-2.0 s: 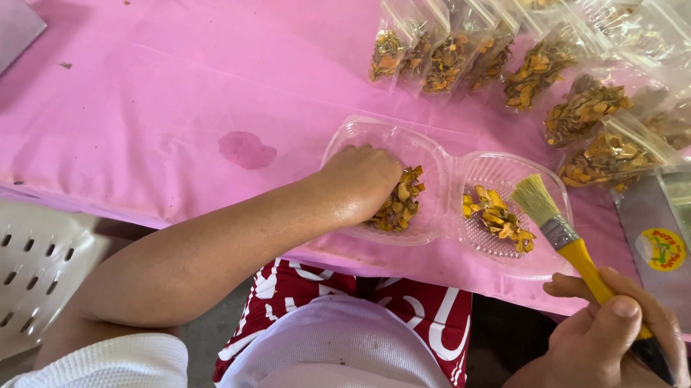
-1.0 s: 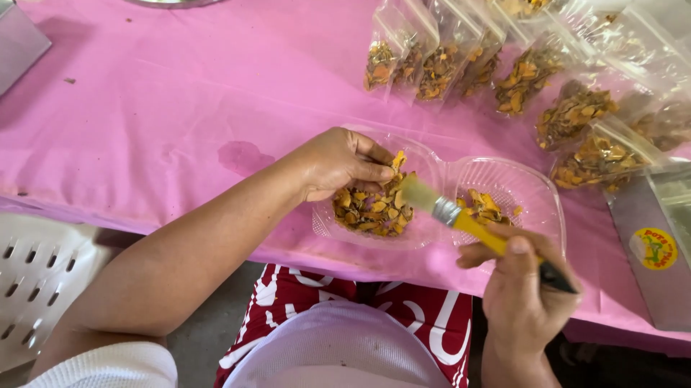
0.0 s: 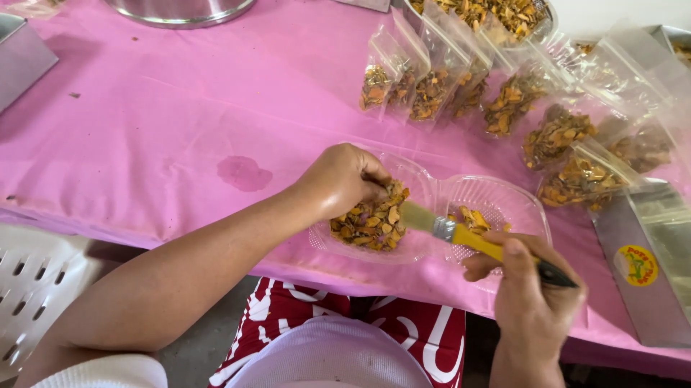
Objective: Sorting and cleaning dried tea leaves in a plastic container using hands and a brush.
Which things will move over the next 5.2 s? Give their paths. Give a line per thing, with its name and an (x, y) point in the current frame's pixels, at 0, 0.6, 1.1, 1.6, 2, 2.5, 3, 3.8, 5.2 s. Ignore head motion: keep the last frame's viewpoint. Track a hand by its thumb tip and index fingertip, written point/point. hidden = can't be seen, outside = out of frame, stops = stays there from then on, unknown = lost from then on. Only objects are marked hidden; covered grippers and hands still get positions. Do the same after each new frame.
yellow-handled paintbrush: (480, 244) (461, 234) (541, 263) (652, 300) (596, 286) (550, 280) (463, 232) (474, 253) (587, 291)
pinch of dried orange tea leaves: (391, 189) (391, 181) (413, 174) hidden hidden hidden hidden hidden hidden
left hand: (388, 192)/(396, 187) (392, 194)/(397, 183) (413, 189)/(416, 179) (493, 219)/(487, 231) (383, 212)/(371, 224) (369, 210)/(370, 223) (394, 187)/(399, 189) (391, 181)/(395, 183) (374, 209)/(373, 222)
right hand: (511, 242)/(491, 231) (493, 250)/(475, 234) (581, 276)/(553, 274) outside/(690, 311) (671, 332)/(634, 300) (607, 304)/(576, 285) (495, 251)/(476, 236) (506, 251)/(485, 242) (655, 325)/(612, 296)

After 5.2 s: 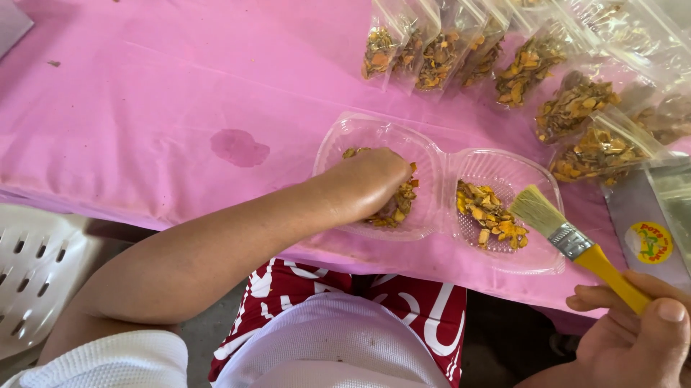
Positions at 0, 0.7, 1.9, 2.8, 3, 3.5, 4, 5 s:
yellow-handled paintbrush: (602, 267) (499, 200) (602, 264) (587, 255) (583, 255) (574, 256) (574, 259) (475, 207)
pinch of dried orange tea leaves: hidden (393, 158) (504, 203) hidden hidden hidden hidden hidden
left hand: (379, 184)/(379, 197) (398, 169)/(401, 164) (466, 194)/(476, 215) (368, 190)/(380, 204) (357, 195)/(361, 215) (363, 191)/(372, 197) (375, 186)/(372, 194) (407, 153)/(410, 139)
right hand: (677, 302)/(629, 272) (529, 218)/(507, 206) (651, 291)/(620, 273) (627, 280)/(605, 260) (624, 281)/(600, 260) (616, 280)/(593, 258) (617, 281)/(595, 258) (507, 211)/(485, 200)

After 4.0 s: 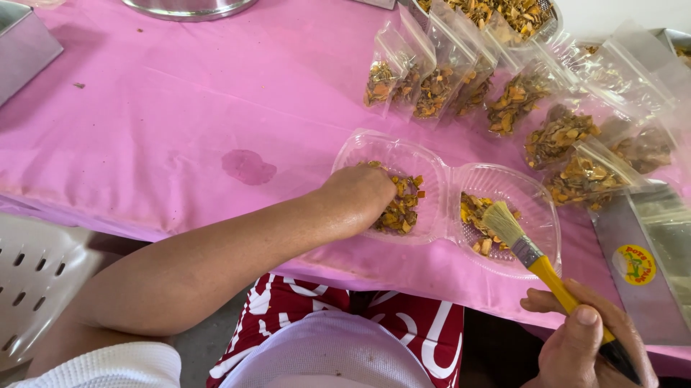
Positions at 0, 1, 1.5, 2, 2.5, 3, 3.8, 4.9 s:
yellow-handled paintbrush: (553, 281) (462, 231) (490, 217) (491, 205) (497, 204) (486, 207) (488, 222) (572, 259)
pinch of dried orange tea leaves: hidden (396, 173) (397, 173) (407, 175) (396, 177) (400, 172) (402, 159) (424, 167)
left hand: (370, 208)/(367, 216) (400, 179)/(404, 166) (402, 168)/(403, 157) (408, 173)/(410, 159) (394, 188)/(418, 109) (395, 180)/(418, 96) (404, 153)/(386, 119) (428, 175)/(427, 146)
right hand: (590, 302)/(573, 281) (491, 235)/(471, 224) (522, 221)/(497, 220) (528, 206)/(501, 206) (528, 211)/(506, 209) (517, 199)/(490, 196) (527, 227)/(500, 221) (617, 278)/(587, 281)

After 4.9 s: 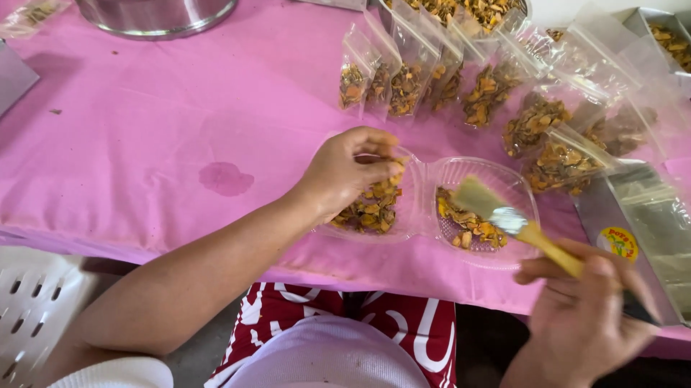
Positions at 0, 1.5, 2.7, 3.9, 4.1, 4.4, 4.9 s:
yellow-handled paintbrush: (546, 246) (547, 261) (439, 227) (602, 244) (614, 256) (611, 263) (568, 250)
pinch of dried orange tea leaves: hidden hidden (383, 173) (412, 176) hidden hidden hidden
left hand: (400, 172)/(398, 144) (370, 194)/(368, 196) (380, 182)/(387, 155) (418, 188)/(430, 171) (458, 192)/(474, 205) (449, 193)/(439, 202) (366, 206)/(364, 207)
right hand: (590, 262)/(562, 267) (599, 280)/(565, 266) (475, 229)/(454, 223) (662, 269)/(621, 249) (684, 289)/(638, 260) (678, 297)/(634, 268) (630, 276)/(605, 272)

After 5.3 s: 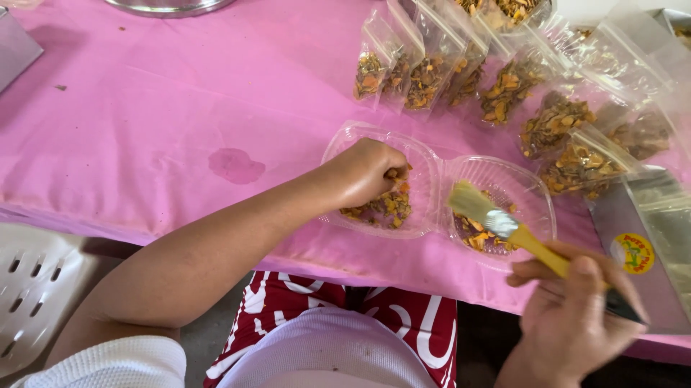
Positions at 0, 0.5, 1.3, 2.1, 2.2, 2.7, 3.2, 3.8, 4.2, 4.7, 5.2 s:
yellow-handled paintbrush: (538, 248) (484, 209) (462, 204) (541, 249) (593, 260) (647, 281) (585, 273) (585, 275) (582, 275) (571, 273) (525, 265)
pinch of dried orange tea leaves: (397, 171) (393, 162) (385, 162) (410, 147) (432, 149) hidden hidden hidden hidden hidden hidden
left hand: (385, 186)/(395, 191) (398, 172)/(400, 157) (385, 180)/(407, 139) (409, 162)/(417, 130) (434, 165)/(442, 137) (488, 202)/(483, 218) (370, 220)/(385, 210) (384, 220)/(390, 223) (393, 210)/(388, 209) (390, 205)/(380, 204) (393, 198)/(404, 189)
right hand: (581, 257)/(553, 258) (517, 215)/(493, 210) (496, 205)/(478, 198) (582, 260)/(554, 252) (654, 291)/(615, 277) outside/(679, 291) (656, 307)/(618, 285) (655, 305)/(618, 289) (649, 303)/(613, 283) (634, 301)/(605, 289) (570, 278)/(543, 270)

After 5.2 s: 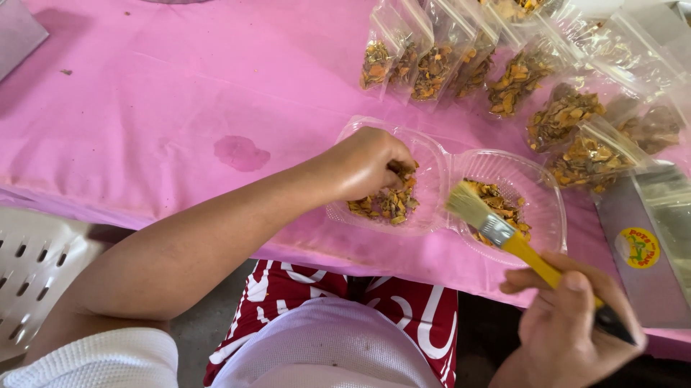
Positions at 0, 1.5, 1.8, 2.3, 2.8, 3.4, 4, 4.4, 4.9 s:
yellow-handled paintbrush: (531, 257) (480, 225) (477, 220) (632, 266) (637, 278) (634, 284) (456, 217) stops
pinch of dried orange tea leaves: (402, 169) (401, 171) (397, 168) (495, 192) hidden hidden hidden hidden hidden
left hand: (399, 188)/(410, 179) (410, 180)/(421, 180) (404, 179)/(415, 178) (495, 197)/(497, 213) (479, 190)/(487, 204) (417, 177)/(407, 191) (398, 202)/(401, 184) (395, 192)/(405, 175) (384, 177)/(407, 171)
right hand: (577, 270)/(549, 261) (514, 231)/(496, 218) (511, 231)/(494, 217) outside/(655, 273) outside/(660, 287) outside/(661, 296) (441, 246)/(449, 220) stops

